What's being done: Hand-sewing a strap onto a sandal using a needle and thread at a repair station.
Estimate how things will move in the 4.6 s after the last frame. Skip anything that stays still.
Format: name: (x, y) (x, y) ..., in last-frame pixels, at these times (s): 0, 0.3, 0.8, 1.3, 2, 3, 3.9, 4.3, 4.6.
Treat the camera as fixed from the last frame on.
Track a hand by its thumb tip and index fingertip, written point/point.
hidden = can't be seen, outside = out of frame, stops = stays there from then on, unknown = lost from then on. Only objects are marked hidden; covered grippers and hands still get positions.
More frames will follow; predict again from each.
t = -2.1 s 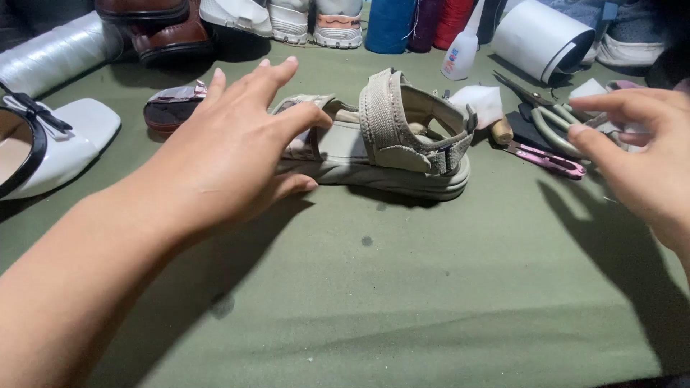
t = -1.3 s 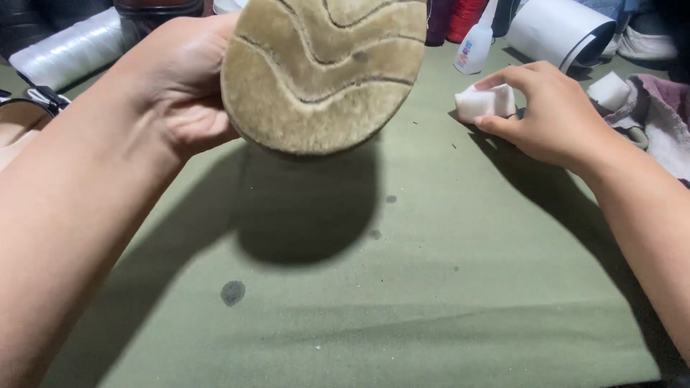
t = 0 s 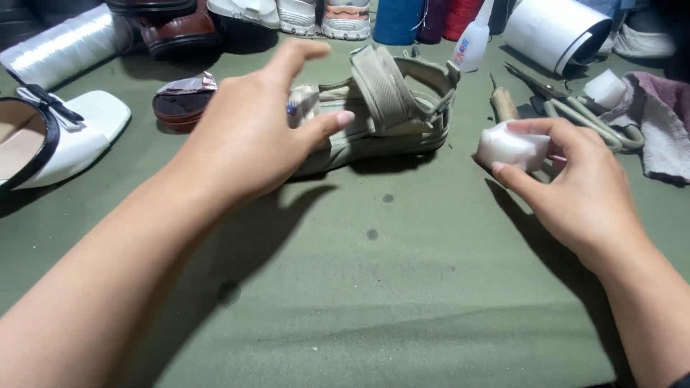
beige strap sandal: (367, 121) (367, 121) (367, 121) (367, 121) (349, 96) (391, 89) (371, 114) (361, 113) (361, 113)
white block with reddish edge: (511, 147) (522, 145) (513, 151) (490, 141) stops
wooden-handled awl: (502, 102) (502, 102) (502, 102) (502, 102) (502, 102) hidden (501, 99) (525, 67) (492, 134)
left hand: (345, 119)/(324, 53) (269, 134)/(241, 92) (290, 158)/(284, 116) (269, 75)/(250, 65) (304, 67)/(298, 94) (322, 128)/(287, 96) (322, 182)/(314, 157) (201, 77)/(196, 69) (78, 40)/(23, 6)
right hand: (501, 170)/(508, 132) (510, 168)/(537, 122) (534, 148)/(554, 120) (481, 88)/(478, 60) (400, 153)/(396, 126) outside/(429, 3) (495, 96)/(518, 79) (521, 59)/(549, 48) (508, 151)/(497, 153)

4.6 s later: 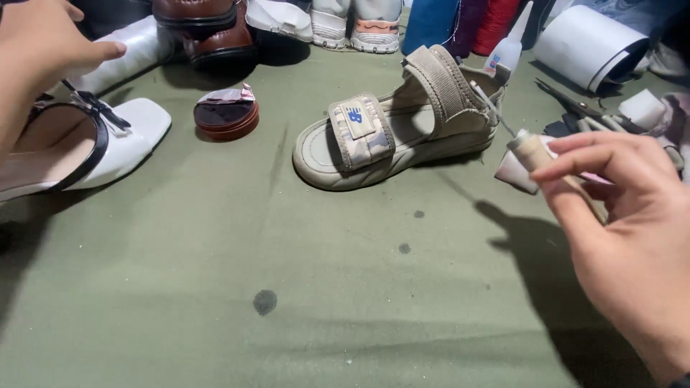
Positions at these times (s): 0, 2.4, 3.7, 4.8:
wooden-handled awl: (534, 154) (473, 187) stops
large white thread spool: (127, 54) hidden hidden (149, 152)
length of white thread: hidden (500, 130) (458, 152) (449, 210)
right hand: (551, 172)/(540, 174) (547, 144)/(497, 161) (621, 185)/(572, 199) (655, 203)/(613, 225)

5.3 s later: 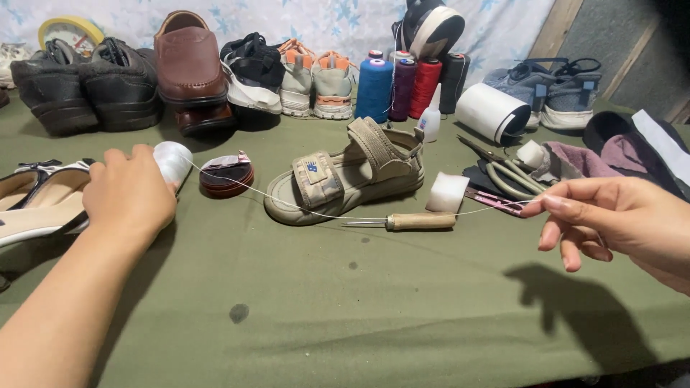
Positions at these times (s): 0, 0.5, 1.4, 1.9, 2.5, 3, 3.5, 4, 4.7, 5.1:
large white thread spool: (162, 172) (151, 190) (151, 190) (151, 190) (151, 190) (151, 190) (151, 190) (151, 190) (146, 162) (159, 163)
length of white thread: (377, 220) (331, 228) (408, 305) (382, 300) (373, 295) (390, 284) (363, 278) stops
pink thread snips: (496, 202) (496, 202) (478, 191) (459, 173) (359, 206) (235, 216) (216, 203) (214, 224) (548, 195) (539, 226)
left hand: (178, 180)/(144, 158) (496, 208)/(471, 161) (394, 293)/(381, 284) (289, 213)/(288, 211) (252, 179)/(250, 181) (226, 165)/(221, 169) (215, 171)/(212, 179) (161, 144)/(161, 151) (164, 159)/(105, 124) (182, 132)/(95, 102)
right hand: (548, 200)/(523, 216) (515, 159)/(496, 189) (494, 186)/(496, 191) (457, 176)/(453, 191) (353, 207)/(342, 217) (248, 182)/(238, 220) (233, 165)/(229, 199) (236, 195)/(230, 227) (539, 196)/(553, 200) (538, 216)/(547, 211)

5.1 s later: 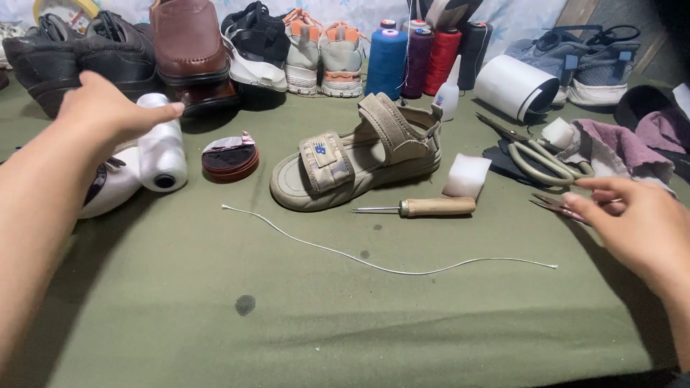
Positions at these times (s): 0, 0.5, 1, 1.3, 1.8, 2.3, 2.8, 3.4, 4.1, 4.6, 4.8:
beige strap sandal: (358, 157) (358, 157) (358, 157) (358, 157) (358, 157) (358, 157) (358, 157) (359, 152) (385, 121) (388, 128) (389, 132)
wooden-handled awl: (426, 207) (413, 203) (479, 174) (495, 203) (439, 147) (416, 140) (478, 140) (420, 137) (441, 83) (427, 128) (403, 175)
length of white thread: (383, 268) (383, 268) (386, 260) (407, 266) (345, 129) (239, 98) (242, 212) (239, 211) stops
pink thread snips: (566, 210) (589, 217) stops
left hand: (183, 110)/(91, 78) (320, 226)/(308, 205) (286, 230)/(289, 232) (388, 266)/(384, 253) (351, 91)/(344, 117) (234, 32)/(235, 51) (262, 161)/(262, 165) (321, 198)/(288, 166) (357, 164)/(346, 140) (360, 166)/(347, 147) (361, 177)/(346, 152)
right hand: (563, 200)/(573, 194) (409, 208)/(406, 191) (474, 174)/(465, 176) (451, 208)/(440, 209) (400, 150)/(379, 152) (386, 142)/(380, 141) (451, 132)/(448, 130) (398, 162)/(411, 116) (408, 108)/(425, 77) (431, 131)/(416, 117) (410, 178)/(393, 148)

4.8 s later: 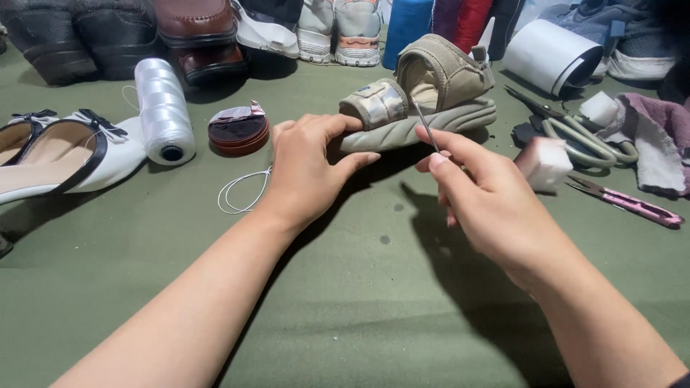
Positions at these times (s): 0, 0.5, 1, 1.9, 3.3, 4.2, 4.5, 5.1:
beige strap sandal: (412, 106) (412, 106) (411, 106) (409, 104) (415, 117) (412, 121) (411, 117) (410, 110)
wooden-handled awl: (440, 156) (410, 177) (409, 172) (407, 172) hidden (425, 199) (391, 180) (414, 178)
left hand: (378, 157)/(362, 129) (378, 158)/(364, 128) (378, 159)/(363, 129) (378, 155)/(363, 126) (373, 174)/(365, 148) (364, 176)/(360, 153) (365, 173)/(359, 150) (370, 166)/(360, 131)
right hand: (438, 159)/(418, 125) (412, 181)/(385, 151) (412, 175)/(383, 149) (412, 175)/(382, 150) (424, 197)/(394, 192) (400, 180)/(384, 179) (392, 184)/(383, 182) (404, 195)/(392, 162)

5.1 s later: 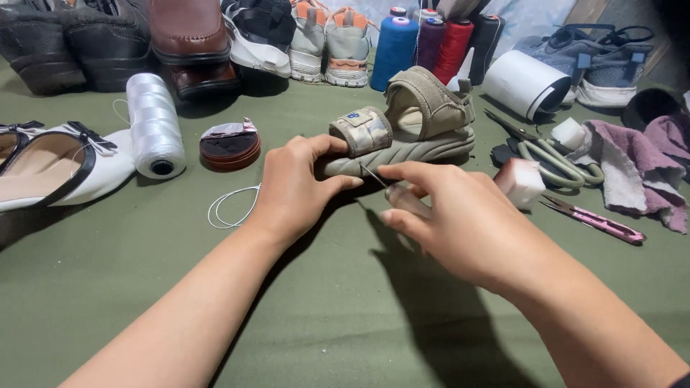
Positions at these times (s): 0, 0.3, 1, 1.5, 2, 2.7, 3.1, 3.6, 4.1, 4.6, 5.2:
wooden-handled awl: (400, 196) (389, 188) (381, 180) (358, 173) (358, 172) (387, 192) (385, 196) (391, 206) (389, 205) (389, 200) (381, 181)
left hand: (359, 184)/(349, 150) (357, 183)/(347, 155) (349, 184)/(345, 159) (346, 179)/(342, 156) (345, 177)/(341, 156) (356, 183)/(346, 154) (358, 179)/(346, 151) (354, 181)/(344, 155) (353, 178)/(344, 154) (357, 174)/(345, 150) (356, 172)/(342, 153)
right hand: (390, 212)/(379, 181) (404, 188)/(380, 181) (394, 180)/(382, 183) (385, 202)/(372, 188) (380, 194)/(374, 192) (391, 192)/(372, 184) (386, 198)/(370, 184) (381, 204)/(371, 186) (376, 198)/(364, 183) (375, 198)/(367, 178) (377, 184)/(367, 173)

